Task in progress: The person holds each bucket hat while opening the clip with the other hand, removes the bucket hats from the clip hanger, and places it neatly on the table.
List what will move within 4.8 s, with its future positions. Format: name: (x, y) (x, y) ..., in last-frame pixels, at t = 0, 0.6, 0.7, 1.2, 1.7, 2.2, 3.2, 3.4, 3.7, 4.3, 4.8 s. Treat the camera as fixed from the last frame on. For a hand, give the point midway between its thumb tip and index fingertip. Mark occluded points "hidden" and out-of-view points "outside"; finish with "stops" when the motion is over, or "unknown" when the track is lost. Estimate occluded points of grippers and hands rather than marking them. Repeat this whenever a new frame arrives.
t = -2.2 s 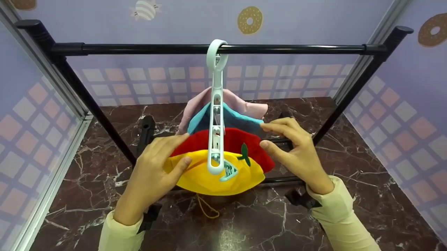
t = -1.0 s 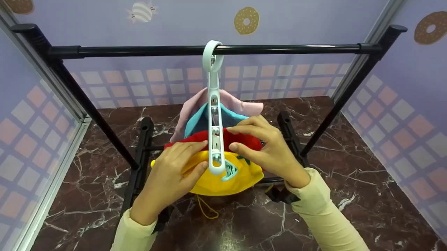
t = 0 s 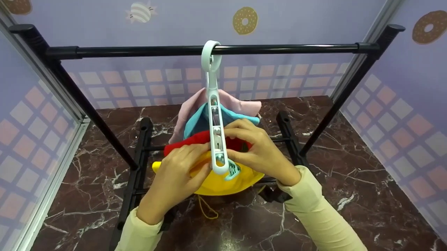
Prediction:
left hand: (210, 152) (211, 153) (212, 154) (212, 158) (214, 158) (214, 158) (214, 159) (214, 159) (214, 160) stops

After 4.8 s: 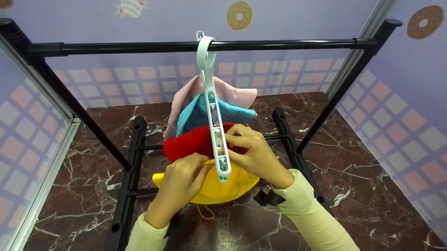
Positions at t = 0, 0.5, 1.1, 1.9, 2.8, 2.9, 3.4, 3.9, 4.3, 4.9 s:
yellow bucket hat: (211, 185) (210, 187) (209, 187) (206, 187) (196, 193) (194, 194) (178, 200) (159, 206) (142, 209) (124, 209)
left hand: (209, 163) (208, 164) (207, 165) (203, 167) (191, 170) (188, 170) (171, 173) (145, 176) (126, 178) (103, 178)
right hand: (214, 144) (214, 145) (216, 144) (219, 141) (233, 142) (235, 142) (243, 140) (247, 141) (248, 141) (252, 141)

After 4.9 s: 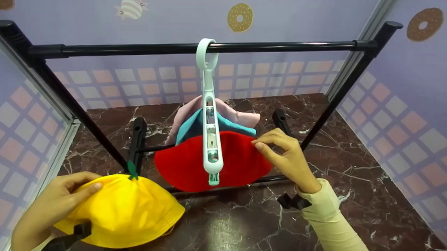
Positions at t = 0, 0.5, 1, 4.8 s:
yellow bucket hat: (124, 211) (106, 208) (88, 208) hidden
left hand: (103, 180) (76, 181) (50, 190) unknown

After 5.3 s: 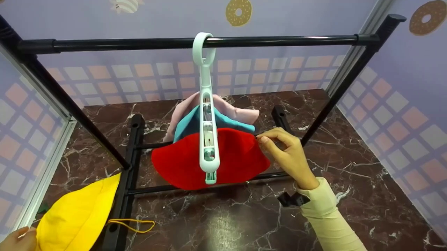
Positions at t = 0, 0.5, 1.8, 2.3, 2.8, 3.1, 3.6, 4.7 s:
right hand: (258, 137) (258, 134) (253, 132) (249, 131) (245, 131) (242, 130) (235, 130) (228, 131)

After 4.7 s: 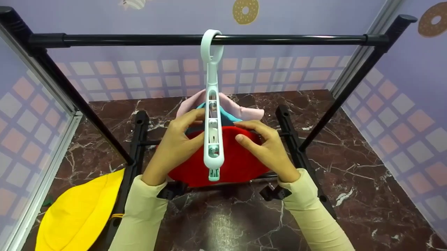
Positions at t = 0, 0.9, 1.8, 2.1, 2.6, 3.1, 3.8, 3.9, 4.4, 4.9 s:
red bucket hat: (217, 158) (218, 158) (218, 160) (219, 160) (218, 160) (218, 162) (218, 164) (218, 164) (219, 169) (220, 173)
right hand: (233, 129) (231, 131) (232, 133) (231, 133) (231, 133) (230, 134) (229, 136) (229, 137) (228, 141) (226, 144)

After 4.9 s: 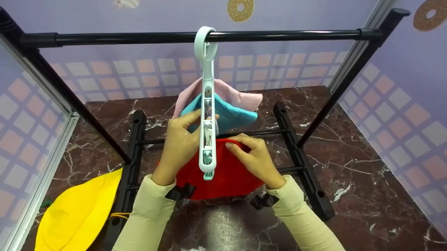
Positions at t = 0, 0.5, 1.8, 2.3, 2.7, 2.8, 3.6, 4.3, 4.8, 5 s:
red bucket hat: (217, 171) (217, 173) (213, 181) (209, 186) (200, 199) (198, 202) (188, 212) (183, 218) stops
left hand: (216, 113) (215, 115) (211, 121) (198, 124) (183, 131) (182, 132) (167, 140) (165, 145) (168, 146) (168, 147)
right hand: (222, 141) (222, 143) (216, 151) (212, 156) (204, 170) (203, 173) (195, 180) (187, 181) (188, 184) (189, 184)

